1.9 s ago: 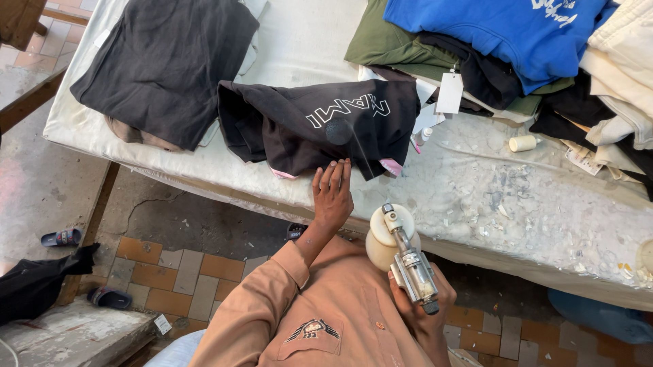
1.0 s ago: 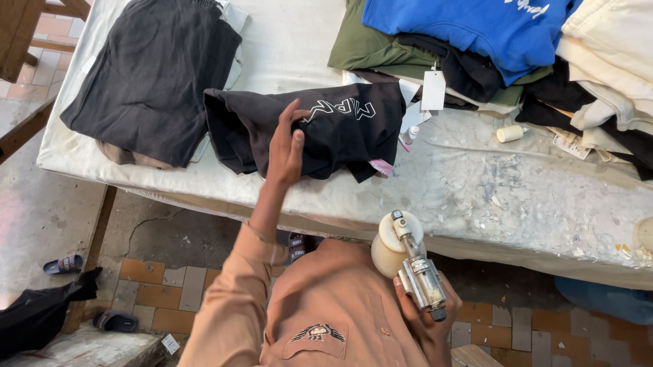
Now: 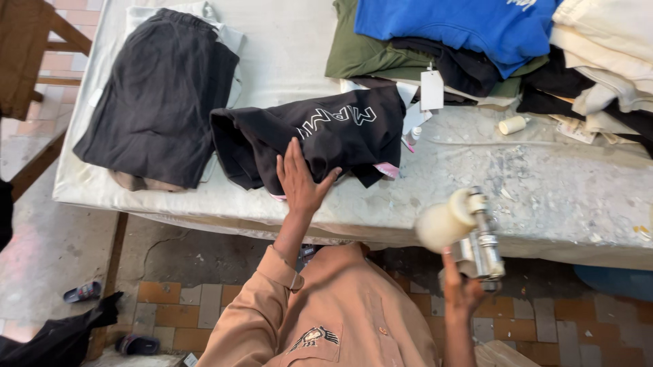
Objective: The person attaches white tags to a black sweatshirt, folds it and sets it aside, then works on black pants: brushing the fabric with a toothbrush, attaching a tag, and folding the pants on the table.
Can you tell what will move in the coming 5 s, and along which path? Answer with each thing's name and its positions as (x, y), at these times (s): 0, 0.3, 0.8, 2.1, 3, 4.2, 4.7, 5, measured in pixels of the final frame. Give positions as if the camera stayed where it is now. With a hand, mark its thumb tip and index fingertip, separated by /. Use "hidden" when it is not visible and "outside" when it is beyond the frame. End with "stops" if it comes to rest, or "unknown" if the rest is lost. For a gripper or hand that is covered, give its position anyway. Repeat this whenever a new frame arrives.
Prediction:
black MIAMI hooded sweatshirt: (314, 138) (311, 139) (307, 144) (330, 146) (346, 149) (338, 140) (336, 144) (336, 130)
metal spray gun with cream tank: (467, 232) (501, 194) (491, 163) (504, 165) stops
left hand: (341, 170)/(293, 138) (329, 179)/(291, 156) (315, 193)/(307, 189) (354, 197)/(362, 173) (343, 198)/(359, 188) (319, 154)/(331, 145) (322, 150)/(329, 148) (296, 103)/(299, 100)
right hand: (447, 249)/(469, 243) (477, 206)/(511, 206) (470, 180)/(504, 185) (358, 188)/(359, 170) (342, 197)/(371, 184) (394, 308)/(389, 314) (404, 291)/(420, 276) (335, 202)/(360, 166)

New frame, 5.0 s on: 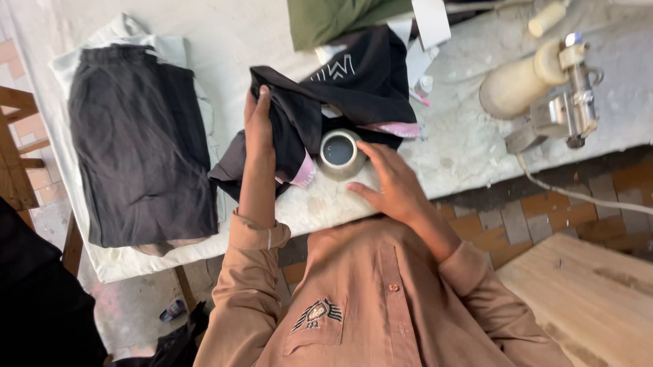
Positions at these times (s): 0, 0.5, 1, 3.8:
black MIAMI hooded sweatshirt: (321, 97) (295, 96) (301, 100) (275, 115)
open cream plastic bottle: (340, 155) (390, 161) (473, 147) (475, 145)
left hand: (266, 87)/(268, 79) (270, 92)/(239, 73) (245, 106)/(188, 86) (95, 39)/outside
right hand: (349, 187)/(363, 140) (395, 162)/(420, 135) (474, 143)/(525, 122) outside

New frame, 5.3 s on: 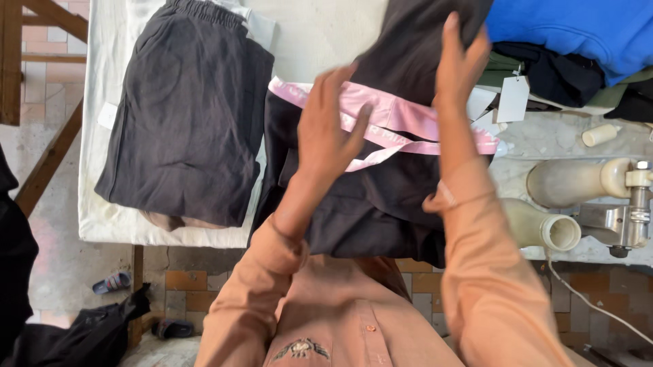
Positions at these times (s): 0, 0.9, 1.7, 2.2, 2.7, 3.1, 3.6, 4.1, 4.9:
black MIAMI hooded sweatshirt: (377, 173) (367, 179) (360, 180) (356, 189) (373, 169) (381, 152) (375, 150) (367, 234) (358, 189)
left hand: (374, 117)/(352, 78) (308, 142)/(314, 131) (313, 244)/(301, 264) (287, 257)/(282, 245) (220, 172)/(222, 154) (334, 157)/(323, 125) (270, 182)/(284, 161) (213, 157)/(177, 131) (235, 233)/(220, 224)
right hand: (449, 14)/(449, 17) (418, 187)/(393, 182) (413, 264)/(423, 252) (407, 292)/(412, 274) (515, 220)/(514, 199) (408, 180)/(434, 150) (449, 224)/(452, 198) (542, 201)/(554, 195) (447, 248)/(473, 243)

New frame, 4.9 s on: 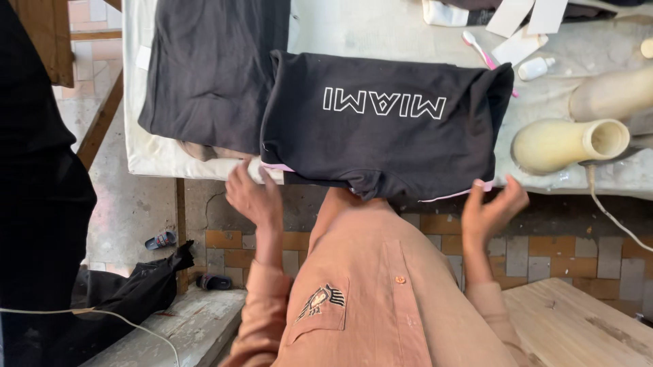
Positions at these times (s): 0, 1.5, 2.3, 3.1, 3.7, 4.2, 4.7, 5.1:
black MIAMI hooded sweatshirt: (383, 124) outside outside outside stops
black pants: (209, 71) (209, 71) (209, 71) (187, 27) (341, 132) (393, 97) (397, 89) (399, 93)
left hand: (263, 169)/(249, 161) outside (368, 123)/(371, 139) (237, 127)/(231, 112) (300, 43)/(300, 7) (378, 139)/(383, 109) (406, 205)/(438, 173) (415, 186)/(432, 170)

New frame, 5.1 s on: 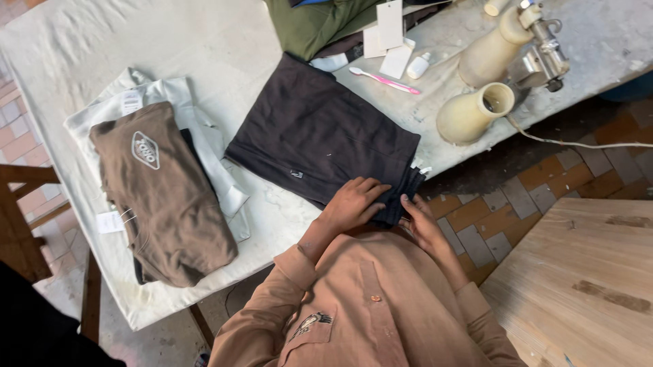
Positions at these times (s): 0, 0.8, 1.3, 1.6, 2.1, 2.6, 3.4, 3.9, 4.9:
black pants: (324, 141) (274, 127) (308, 146) (374, 168) (418, 194) (436, 186) (334, 148) (323, 145) (323, 145)
small white dropper bottle: (418, 66) (418, 66) (418, 66) (418, 66) (418, 66) (418, 66) (418, 66) (413, 60) (287, 150)
left hand: (380, 205)/(386, 185) (197, 84)/(178, 67) (294, 148)/(268, 122) (288, 142)/(262, 112) (259, 138)/(234, 118) (266, 145)/(251, 139) (292, 163)/(268, 147) (324, 190)/(313, 171) (290, 164)/(256, 134)
right hand: (402, 192)/(393, 188) (392, 200)/(391, 192) (438, 228)/(436, 215) (496, 233)/(493, 221) (557, 285)/(545, 270) (547, 219)/(529, 206) (360, 119)/(364, 107) (402, 53)/(422, 49) (289, 155)/(284, 143)

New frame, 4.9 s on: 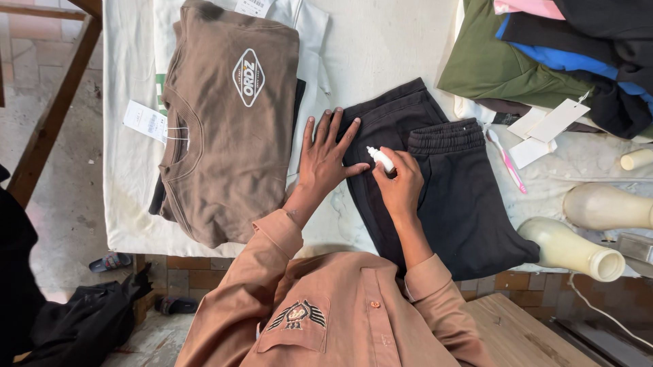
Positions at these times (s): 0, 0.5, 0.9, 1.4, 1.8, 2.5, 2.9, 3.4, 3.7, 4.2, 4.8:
black pants: (439, 194) (439, 194) (439, 194) (439, 194) (439, 194) (433, 189) (426, 185) (438, 187) (416, 192) stops
small white dropper bottle: (381, 159) (379, 157) (375, 154) (427, 146) (545, 195) (544, 184) (546, 183) (546, 183) (546, 183) (546, 183) hidden
pink and white toothbrush: (507, 161) (507, 161) (507, 161) (507, 161) (507, 161) (507, 161) (517, 146) (378, 154) (380, 151) (388, 144) (382, 101)
left hand: (370, 172)/(357, 120) (373, 171)/(360, 119) (372, 173)/(360, 120) (374, 171)/(358, 118) (367, 163)/(350, 116) (363, 140)/(355, 128) (359, 137)/(359, 121) (344, 149)/(370, 118) (342, 147)/(359, 124) (339, 141)/(348, 113) (368, 182)/(335, 138)
right hand: (377, 164)/(381, 149) (376, 161)/(380, 146) (371, 159)/(375, 145) (425, 151)/(435, 138) (548, 183)/(574, 183) (543, 170)/(567, 155) (508, 154)/(517, 142) (384, 163)/(377, 151) (388, 157)/(381, 148) (393, 149)/(384, 142) (385, 108)/(379, 100)

